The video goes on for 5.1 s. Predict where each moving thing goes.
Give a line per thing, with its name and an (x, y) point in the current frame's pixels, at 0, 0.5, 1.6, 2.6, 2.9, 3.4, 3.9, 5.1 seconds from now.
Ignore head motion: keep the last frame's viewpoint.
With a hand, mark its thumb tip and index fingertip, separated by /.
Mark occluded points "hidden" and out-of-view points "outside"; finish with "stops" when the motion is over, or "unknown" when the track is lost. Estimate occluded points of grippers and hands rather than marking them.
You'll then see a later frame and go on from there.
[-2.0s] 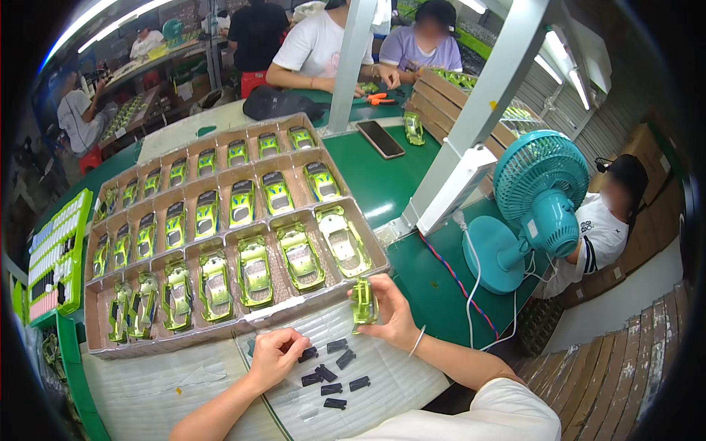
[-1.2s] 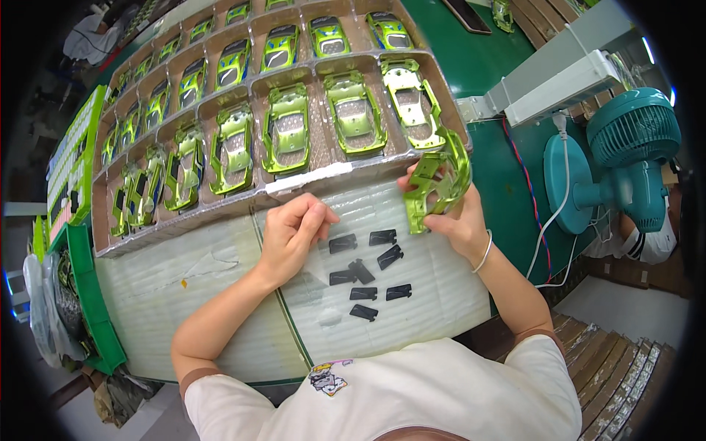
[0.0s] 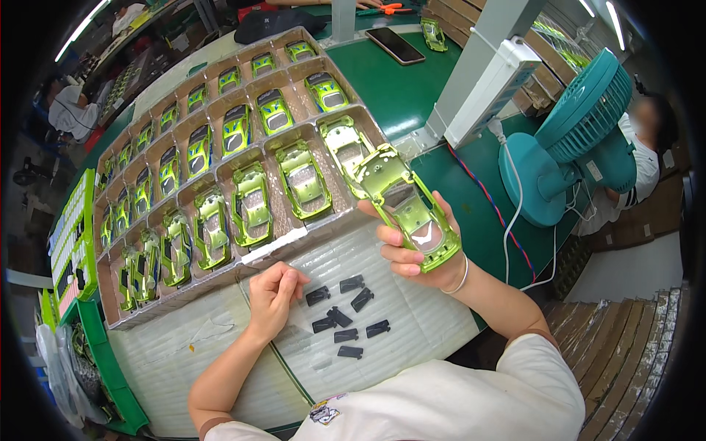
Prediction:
green toy car body shell: (406, 209) (377, 213) (288, 153) (274, 150) (274, 147) (281, 151) (264, 143) (207, 135)
left hand: (293, 271)/(304, 283) (387, 246)/(367, 192) (258, 169)/(273, 126) (228, 158)/(258, 115) (229, 155)/(255, 116) (228, 139)/(265, 119) (221, 133)/(256, 119) (167, 136)/(197, 118)
right hand: (438, 188)/(362, 204) (396, 237)/(388, 182) (319, 140)/(325, 117) (296, 130)/(322, 138) (311, 117)/(330, 126) (304, 114)/(332, 131) (287, 131)/(307, 151) (365, 50)/(344, 41)

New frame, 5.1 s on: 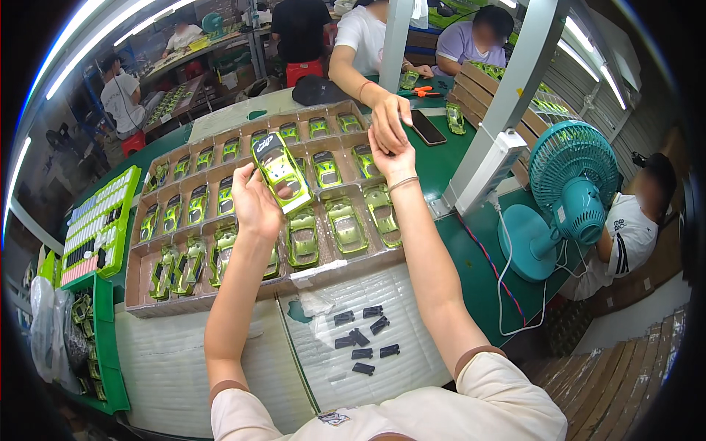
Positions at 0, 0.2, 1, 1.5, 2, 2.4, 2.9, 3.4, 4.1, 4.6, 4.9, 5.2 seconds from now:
green toy car body shell: (280, 173) (273, 169) (207, 306) (249, 318) (348, 302) (353, 297) (347, 334) (344, 343) (356, 302) (370, 275) stops
larger bunch of black plastic parts: hidden (397, 152) (285, 315) (279, 351) stops
small black plastic panel: hidden hidden hidden hidden hidden (287, 309) (344, 343) (345, 348) (271, 312) (314, 351) stops
left hand: (249, 164)/(275, 157) (239, 159)/(264, 149) (173, 309)/(197, 289) (216, 319)/(235, 295) (280, 316)/(285, 306) (279, 312)/(277, 305) (323, 349)/(326, 340) (325, 348)/(329, 341) (262, 311)/(267, 300) (290, 324)/(293, 314) (281, 318)/(288, 304) (279, 307)/(285, 297)
right hand: (401, 130)/(386, 120) (406, 140)/(395, 128) (279, 282)/(263, 296) (297, 323)/(289, 289) (359, 316)/(334, 273) (350, 325)/(340, 270) (342, 359)/(340, 317) (341, 361)/(336, 338) (342, 323)/(353, 278) (361, 297)/(360, 260) (359, 297)/(360, 260) (353, 300)/(365, 251)

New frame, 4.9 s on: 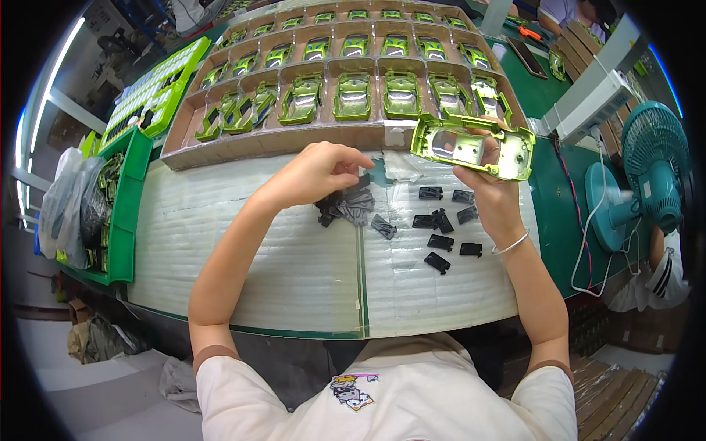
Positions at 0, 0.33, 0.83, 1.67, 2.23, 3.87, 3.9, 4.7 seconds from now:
green toy car body shell: (473, 148) (474, 146) (477, 146) (510, 129) (539, 148) (538, 152) (535, 153) (553, 158)
larger bunch of black plastic parts: (346, 205) (346, 205) (346, 205) (368, 218) (370, 206) (349, 184) (347, 187) (346, 193)
left hand: (351, 180)/(364, 167) (353, 167)/(362, 159) (350, 185)/(355, 167) (364, 235)/(369, 194) (374, 207)/(368, 195) (351, 184)/(346, 180) (352, 182)/(348, 179) (355, 186)/(352, 182)
right hand: (458, 171)/(468, 130) (451, 171)/(473, 123) (456, 171)/(468, 130) (479, 143)/(494, 118) (522, 158)/(529, 139) (553, 152)/(529, 132) (552, 152)/(527, 132) (557, 170)/(539, 136)

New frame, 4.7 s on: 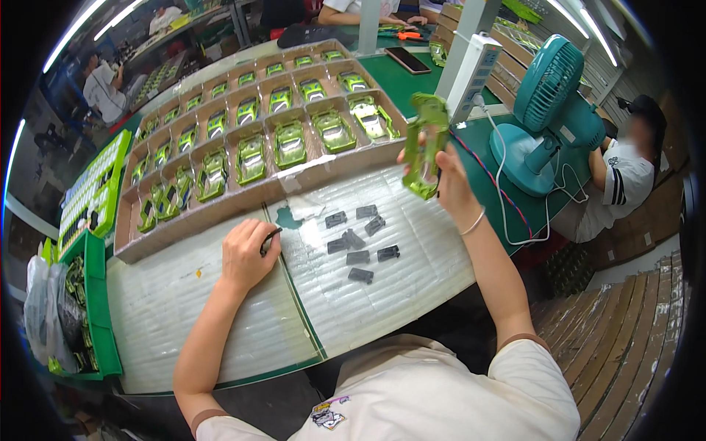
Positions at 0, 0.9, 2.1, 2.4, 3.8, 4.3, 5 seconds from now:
green toy car body shell: (425, 146) (406, 155) (364, 203) (415, 201) (413, 199) (413, 199) (379, 151)
larger bunch of black plastic parts: (267, 244) (271, 243) (244, 236) (234, 245) stops
small black plastic panel: hidden hidden hidden hidden (247, 231) (248, 230) (260, 217)
left hand: (275, 235)/(271, 233) (279, 236)/(276, 233) (251, 230)/(243, 224) (283, 99)/(282, 96) (248, 249)/(274, 237) (250, 233)/(246, 217) (256, 221)/(255, 211)
right hand: (439, 153)/(418, 131) (413, 166)/(395, 139) (387, 224)/(359, 179) (426, 220)/(418, 170) (293, 238)/(277, 231) (371, 217)/(361, 172) (416, 142)/(346, 132)

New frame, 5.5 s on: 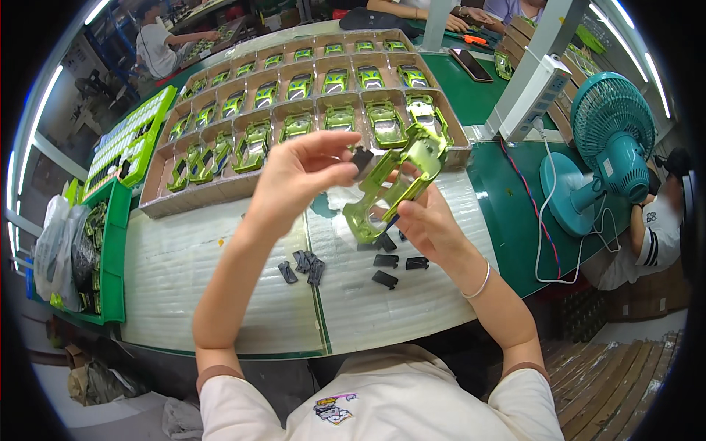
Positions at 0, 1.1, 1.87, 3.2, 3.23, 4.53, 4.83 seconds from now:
green toy car body shell: (395, 184) (391, 196) (385, 200) (392, 200) (392, 201) (405, 182) (398, 176)
small black plastic panel: (361, 161) (373, 183) (373, 185) (378, 187) (379, 189) (362, 166) (354, 162)
left hand: (353, 171)/(356, 143) (358, 196)/(360, 179) (360, 199)/(359, 186) (370, 200)/(370, 184) (371, 201)/(371, 186) (359, 180)/(354, 165) (349, 175)/(343, 160)
right hand: (400, 205)/(387, 156) (379, 226)/(379, 173) (369, 239)/(378, 173) (379, 235)/(386, 179) (381, 234)/(388, 178) (428, 174)/(396, 163) (422, 171)/(390, 157)

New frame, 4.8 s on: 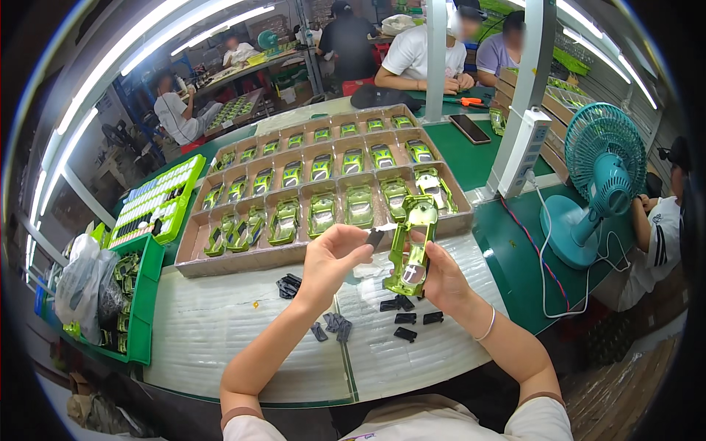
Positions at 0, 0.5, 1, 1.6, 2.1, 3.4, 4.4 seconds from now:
green toy car body shell: (411, 246) (424, 242) (428, 236) (411, 248) (452, 247) (380, 242) (419, 251)
small black plastic panel: (375, 237) (372, 231) (239, 169) (383, 243) (351, 236) (286, 277) (377, 308)
left hand: (371, 248)/(365, 235) (369, 240)/(365, 229) (240, 183)/(229, 169) (379, 254)/(372, 237) (346, 241)/(349, 221) (288, 261)/(292, 243) (352, 305)/(335, 297)
right hand: (431, 240)/(405, 229) (444, 239)/(422, 228) (453, 234)/(420, 223) (422, 257)/(409, 228) (499, 246)/(422, 221) (432, 295)/(332, 208) (433, 276)/(413, 200)

